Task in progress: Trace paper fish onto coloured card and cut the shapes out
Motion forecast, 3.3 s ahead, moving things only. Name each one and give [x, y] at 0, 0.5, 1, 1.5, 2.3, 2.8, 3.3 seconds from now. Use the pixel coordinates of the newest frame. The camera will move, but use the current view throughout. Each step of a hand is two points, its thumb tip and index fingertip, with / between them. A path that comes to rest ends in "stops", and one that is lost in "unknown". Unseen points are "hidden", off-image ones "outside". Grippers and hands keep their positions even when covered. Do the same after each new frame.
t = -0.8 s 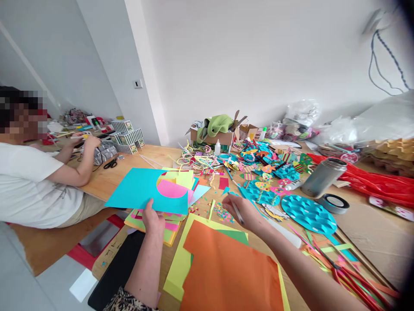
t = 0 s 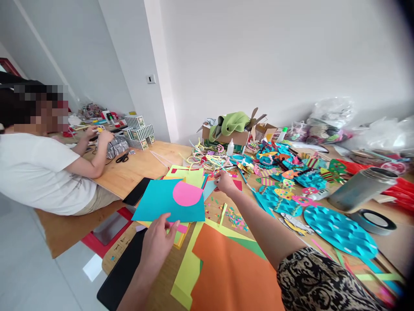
light blue triangular card: [209, 187] [215, 180] [253, 212] [257, 261] [250, 297] [252, 295] [259, 296]
clear pen with black end: [214, 180] [246, 193] [361, 241] outside outside outside outside
left hand: [179, 224]/[173, 215] [189, 224]/[179, 204] [209, 232]/[201, 207] [209, 247]/[212, 221] [198, 261]/[205, 242] [197, 244]/[208, 233] [202, 235]/[213, 230]
right hand: [211, 179]/[213, 178] [225, 166]/[224, 160] [306, 205]/[315, 202] [323, 301]/[333, 306] outside outside outside

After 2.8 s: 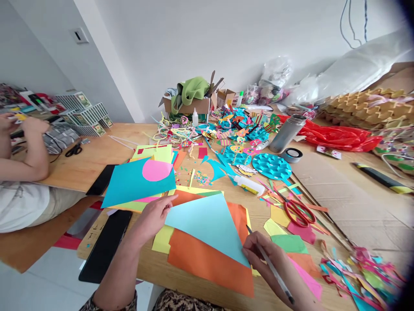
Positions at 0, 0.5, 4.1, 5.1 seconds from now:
light blue triangular card: [209, 225] [209, 221] [202, 211] [202, 211]
clear pen with black end: [270, 263] [276, 253] [283, 194] [237, 228]
white paper fish: [245, 169] [245, 169] [247, 185] [220, 231]
left hand: [168, 207]/[178, 196] [167, 198]/[178, 191] [203, 266]/[201, 246] [193, 244]/[206, 229]
right hand: [240, 246]/[249, 256] [248, 231]/[253, 241] [257, 188]/[258, 186] [226, 223]/[224, 226]

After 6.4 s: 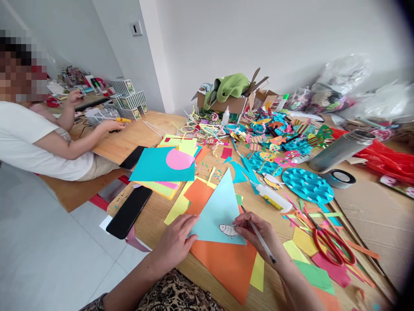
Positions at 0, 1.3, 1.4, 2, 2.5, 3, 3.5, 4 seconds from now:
clear pen with black end: [259, 236] [211, 226] [211, 226] [211, 224] [213, 224] [215, 221] [216, 221] [241, 213]
white paper fish: [228, 230] [199, 227] [199, 227] [198, 224] stops
left hand: [192, 234]/[201, 217] [192, 240]/[197, 223] [192, 239]/[198, 223] [194, 241]/[199, 236] stops
right hand: [235, 226]/[236, 224] [207, 220]/[198, 216] [207, 220]/[198, 216] [206, 218]/[198, 214] [208, 217]/[200, 214] [209, 213]/[202, 212] [209, 213]/[204, 212] [231, 202]/[230, 200]

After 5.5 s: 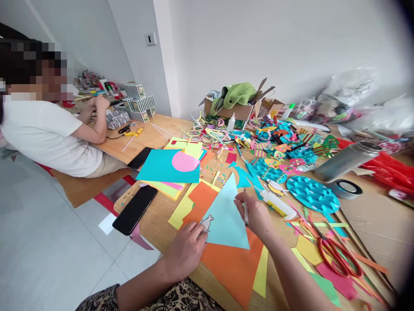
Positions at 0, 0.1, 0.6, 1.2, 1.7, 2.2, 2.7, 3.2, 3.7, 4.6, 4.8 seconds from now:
light blue triangular card: [226, 219] [226, 219] [226, 220] [226, 218] [232, 222] [239, 236] [238, 237] [247, 230] stops
clear pen with black end: [246, 212] [245, 201] [238, 185] [239, 178] [260, 188] [275, 214] [294, 245] [230, 243] [227, 245] [224, 244] [224, 244]
left hand: [204, 242]/[208, 240] [204, 241]/[206, 239] [200, 241]/[204, 237] [202, 242]/[205, 238] [200, 237]/[202, 243] [197, 225]/[202, 228] [206, 241]/[209, 239] [206, 242]/[209, 236] stops
right hand: [235, 203]/[234, 202] [237, 194]/[238, 193] [232, 184]/[237, 185] [232, 179]/[236, 178] [239, 183]/[250, 186] unknown

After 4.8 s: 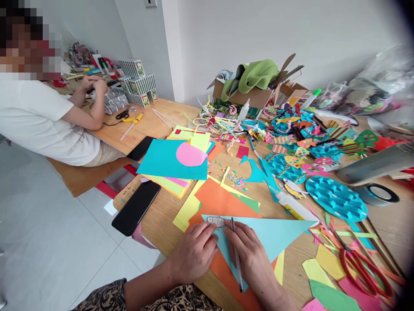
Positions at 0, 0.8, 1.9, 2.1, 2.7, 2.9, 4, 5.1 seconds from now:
clear pen with black end: [237, 254] [238, 254] [239, 253] [241, 252] [240, 252] [240, 251] [228, 211] [233, 209]
left hand: [216, 247]/[218, 239] [217, 246]/[219, 239] [224, 254]/[222, 232] [224, 254]/[222, 232] [223, 252]/[222, 231] stops
right hand: [230, 240]/[223, 234] [231, 241]/[223, 234] [230, 239]/[223, 234] [231, 236]/[224, 231] [231, 237]/[223, 230] [231, 236]/[223, 230] [212, 209]/[217, 217] [219, 208]/[223, 215]

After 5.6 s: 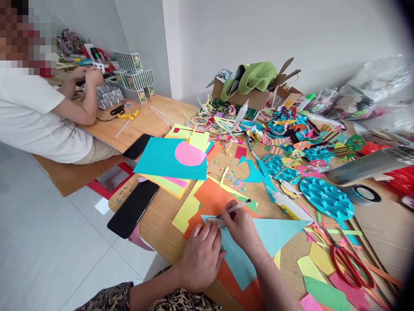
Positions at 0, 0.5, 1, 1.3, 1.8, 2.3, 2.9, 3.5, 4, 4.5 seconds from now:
clear pen with black end: [234, 209] [236, 207] [238, 207] [239, 207] [240, 207] [240, 213] [246, 219] [246, 222] [244, 225] [243, 226]
right hand: [222, 209]/[226, 215] [223, 211]/[225, 216] [225, 210]/[228, 215] [227, 210]/[229, 214] [228, 210]/[231, 214] [228, 214]/[231, 218] [229, 213]/[232, 221] [229, 215]/[232, 223] [228, 217]/[230, 225] [227, 218]/[230, 226]

